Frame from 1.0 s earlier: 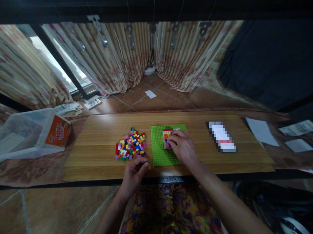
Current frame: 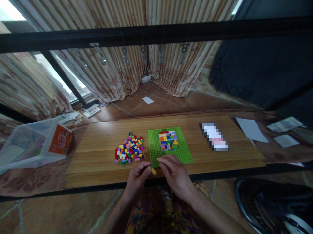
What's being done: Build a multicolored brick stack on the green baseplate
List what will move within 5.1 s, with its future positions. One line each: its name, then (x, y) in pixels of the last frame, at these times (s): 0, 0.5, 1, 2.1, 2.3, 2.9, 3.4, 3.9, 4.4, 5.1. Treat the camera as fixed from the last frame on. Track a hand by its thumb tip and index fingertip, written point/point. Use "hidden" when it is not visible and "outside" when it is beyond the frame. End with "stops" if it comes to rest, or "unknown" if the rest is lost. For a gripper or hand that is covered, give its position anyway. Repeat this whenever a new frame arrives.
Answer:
yellow brick: (154, 172) (163, 173) (159, 174) (147, 170) (147, 170) (147, 170) (147, 170) (147, 171) (133, 169) (133, 167)
dark green brick: (152, 166) (161, 165) (174, 155) (171, 141) stops
left hand: (153, 167)/(153, 167) (163, 167)/(161, 163) (160, 169)/(158, 168) (148, 165)/(146, 165) (147, 165)/(146, 165) (147, 165)/(146, 165) (147, 165)/(146, 165) (147, 166)/(146, 167) (134, 166)/(133, 164) (135, 166)/(133, 164)
right hand: (163, 162)/(156, 158) (164, 167)/(161, 167) (175, 157)/(172, 156) (173, 143)/(172, 145) (173, 143)/(172, 145) (174, 146)/(170, 143) (175, 147)/(171, 143) (174, 147)/(170, 144) (151, 158)/(146, 157) (156, 156)/(152, 155)

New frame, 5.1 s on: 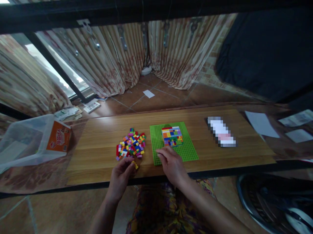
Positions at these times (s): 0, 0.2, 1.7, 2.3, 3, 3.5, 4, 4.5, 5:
yellow brick: (135, 165) (136, 166) (137, 166) (140, 165) (143, 168) (167, 145) (169, 140) stops
left hand: (137, 164)/(134, 162) (138, 164)/(135, 161) (137, 164)/(135, 162) (140, 165)/(138, 163) (142, 171)/(140, 169) (148, 167)/(148, 163) (162, 160)/(163, 153) (170, 155)/(170, 143) (169, 155)/(168, 142)
right hand: (160, 154)/(154, 152) (175, 147)/(170, 146) (175, 137)/(179, 129) (178, 138)/(181, 131) (145, 170)/(142, 170) (170, 145)/(167, 146) (176, 139)/(175, 137) (174, 138)/(179, 130) (173, 138)/(179, 129)

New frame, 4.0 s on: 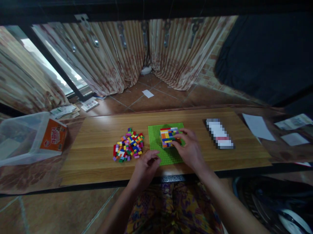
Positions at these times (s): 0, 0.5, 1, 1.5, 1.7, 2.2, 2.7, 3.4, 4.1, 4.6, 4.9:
left hand: (160, 161)/(161, 154) (168, 156)/(168, 143) (167, 156)/(166, 142) (136, 163)/(138, 160) (124, 164)/(125, 162) (131, 160)/(132, 156) (132, 149)/(137, 144) (160, 146)/(161, 146) (163, 143)/(164, 145) (162, 144)/(163, 143) (163, 142)/(163, 141)
right hand: (174, 140)/(173, 138) (172, 139)/(178, 131) (171, 138)/(178, 130) (189, 148)/(190, 141) (195, 153)/(195, 149) (193, 154)/(192, 151) (191, 154)/(190, 151) stops

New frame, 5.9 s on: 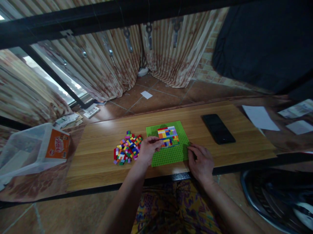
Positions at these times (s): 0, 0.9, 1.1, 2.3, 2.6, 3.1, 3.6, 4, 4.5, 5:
light purple brick: hidden hidden hidden hidden (131, 161) (153, 160) (180, 139) (174, 137) (176, 135) (175, 134)
left hand: (164, 142)/(160, 141) (136, 149)/(135, 151) (117, 159)/(116, 163) (117, 163)/(117, 161) (115, 163)/(115, 162) (122, 167)/(119, 163) (123, 166)/(120, 161) stops
right hand: (190, 151)/(188, 148) (189, 154)/(186, 150) (166, 162)/(163, 159) (129, 163)/(127, 162) (129, 162)/(129, 162) (153, 163)/(152, 161) (182, 140)/(180, 138) (178, 139)/(173, 141) (182, 135)/(180, 135) (173, 135)/(174, 132)

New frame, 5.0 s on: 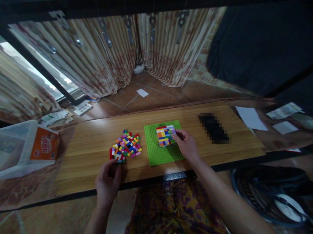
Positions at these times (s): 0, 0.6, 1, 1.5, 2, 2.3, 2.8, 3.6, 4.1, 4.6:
small green brick: (119, 162) (150, 166) (166, 164) (172, 165) (184, 142) (178, 138) (176, 136) stops
left hand: (120, 167)/(116, 161) (149, 167)/(146, 161) (165, 161)/(162, 156) (171, 166)/(167, 156) (167, 164)/(164, 159) (158, 165)/(155, 160) (157, 165)/(155, 160) (157, 164)/(156, 160) (157, 164)/(156, 160) (135, 167)/(133, 163)
right hand: (172, 134)/(173, 132) (173, 158)/(169, 152) (169, 167)/(165, 162) (173, 169)/(168, 164) (183, 146)/(181, 142) (178, 140)/(176, 137) (176, 140)/(176, 134) (175, 135)/(175, 135) (175, 135)/(175, 136) (179, 145)/(176, 145)

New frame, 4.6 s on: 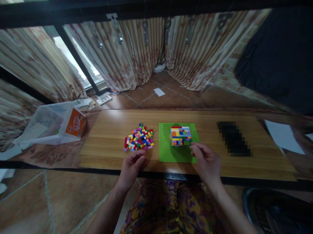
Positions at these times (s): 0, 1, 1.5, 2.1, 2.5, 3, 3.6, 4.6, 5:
small red brick: hidden hidden (148, 134) (184, 143) (186, 139) (187, 138) (187, 138) hidden hidden
left hand: (147, 157)/(145, 153) (133, 144)/(134, 134) (133, 144)/(134, 138) (135, 142)/(134, 137) (135, 142)/(134, 137) (136, 142)/(134, 137) (136, 143)/(134, 138) (134, 145)/(136, 140) (132, 146)/(136, 143)
right hand: (193, 146)/(189, 146) (149, 142)/(146, 144) (150, 134)/(148, 134) (185, 146)/(183, 145) (190, 141)/(187, 141) (188, 140)/(191, 137) (199, 141)/(200, 139) (156, 144)/(150, 144) (146, 146)/(142, 143)

